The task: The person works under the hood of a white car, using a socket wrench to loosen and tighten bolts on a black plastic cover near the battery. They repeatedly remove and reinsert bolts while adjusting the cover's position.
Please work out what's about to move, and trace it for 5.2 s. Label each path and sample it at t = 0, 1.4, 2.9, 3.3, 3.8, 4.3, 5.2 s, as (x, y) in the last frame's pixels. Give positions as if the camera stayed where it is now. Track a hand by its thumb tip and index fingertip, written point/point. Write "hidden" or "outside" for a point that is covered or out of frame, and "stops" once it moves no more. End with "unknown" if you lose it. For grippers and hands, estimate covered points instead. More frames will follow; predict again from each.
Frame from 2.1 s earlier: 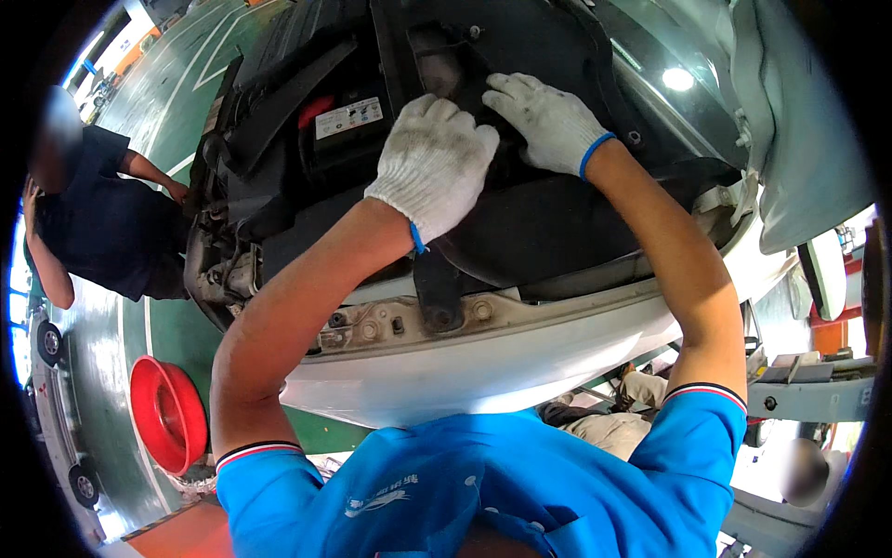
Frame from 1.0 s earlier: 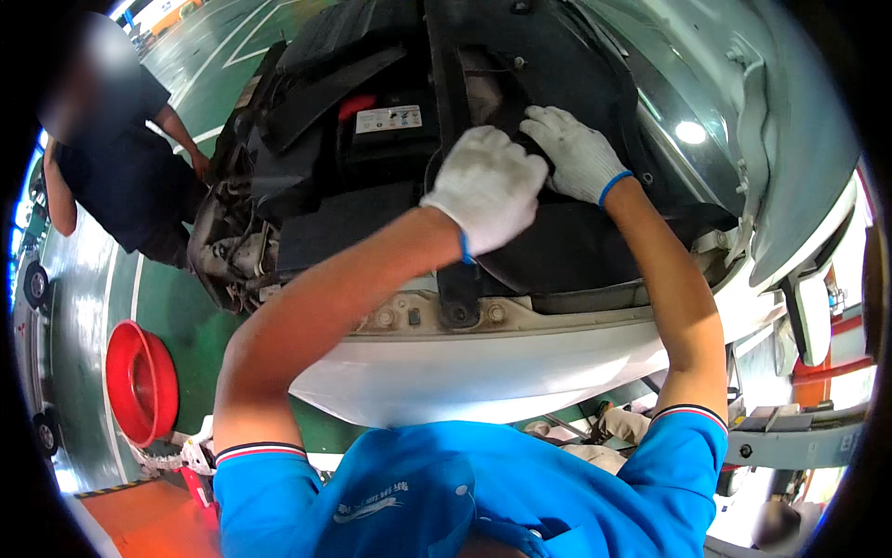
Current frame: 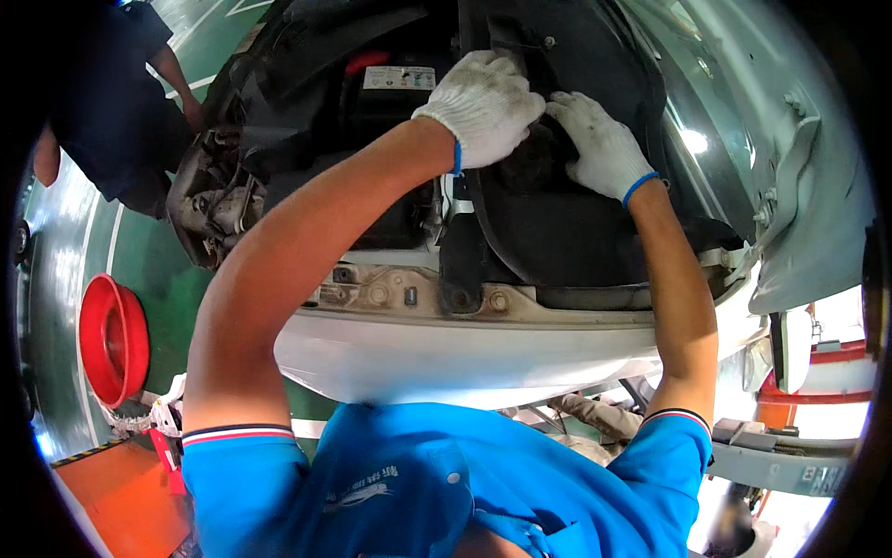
socket wrench: (538, 126) (543, 132) hidden (574, 141) (567, 151) (561, 155) hidden
left hand: (524, 126)/(520, 117) (525, 133)/(523, 122) (526, 133)/(522, 124) (542, 163)/(531, 150) (532, 176)/(521, 165) (533, 179)/(519, 170) (521, 140)/(520, 132)
right hand: (576, 152)/(552, 103) (572, 155)/(551, 105) (574, 153)/(552, 104) (598, 140)/(593, 92) (590, 153)/(582, 104) (577, 151)/(562, 102) (570, 146)/(563, 99)

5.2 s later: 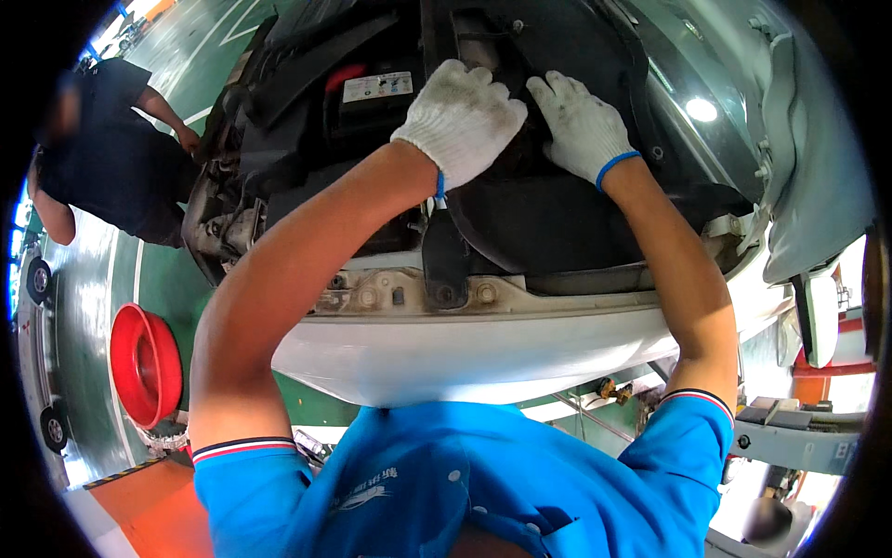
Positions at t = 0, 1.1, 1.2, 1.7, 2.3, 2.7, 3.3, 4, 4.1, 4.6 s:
socket wrench: hidden (531, 137) (525, 134) (525, 128) (527, 133) (523, 128) (519, 122) (515, 122) (526, 128) (507, 120)
left hand: (497, 129)/(495, 121) (510, 154)/(512, 131) (500, 141)/(508, 125) (499, 135)/(505, 111) (496, 130)/(511, 123) (517, 159)/(518, 142) (490, 121)/(499, 106) (489, 121)/(496, 104) (507, 144)/(508, 121) (490, 125)/(494, 101)

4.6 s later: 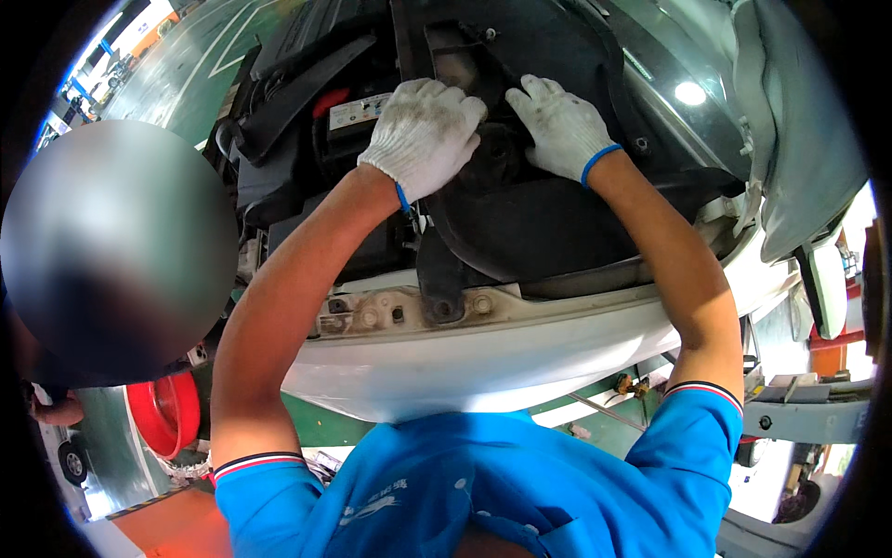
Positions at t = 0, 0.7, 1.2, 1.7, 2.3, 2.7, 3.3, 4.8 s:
socket wrench: (489, 130) (491, 129) (517, 148) (514, 148) (519, 146) (502, 140) hidden hidden
left hand: (473, 136)/(474, 113) (478, 138)/(475, 120) (505, 170)/(494, 149) (493, 168)/(492, 147) (509, 170)/(496, 145) (483, 157)/(480, 139) (516, 182)/(502, 161) (522, 185)/(508, 163)

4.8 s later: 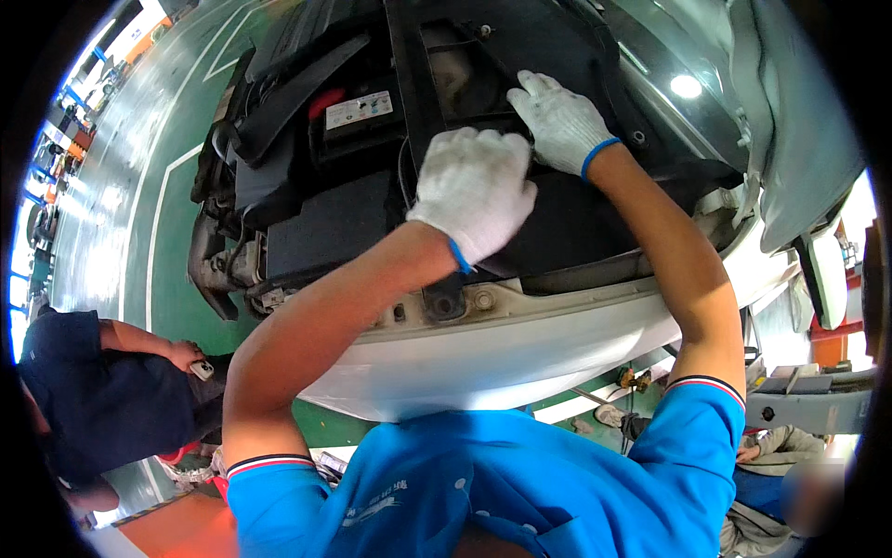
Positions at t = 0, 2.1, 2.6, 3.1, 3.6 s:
socket wrench: hidden hidden (504, 142) (527, 155) (490, 132)
left hand: (518, 182)/(504, 160) (520, 180)/(504, 161) (476, 149)/(485, 130) (517, 178)/(501, 154) (471, 141)/(473, 122)

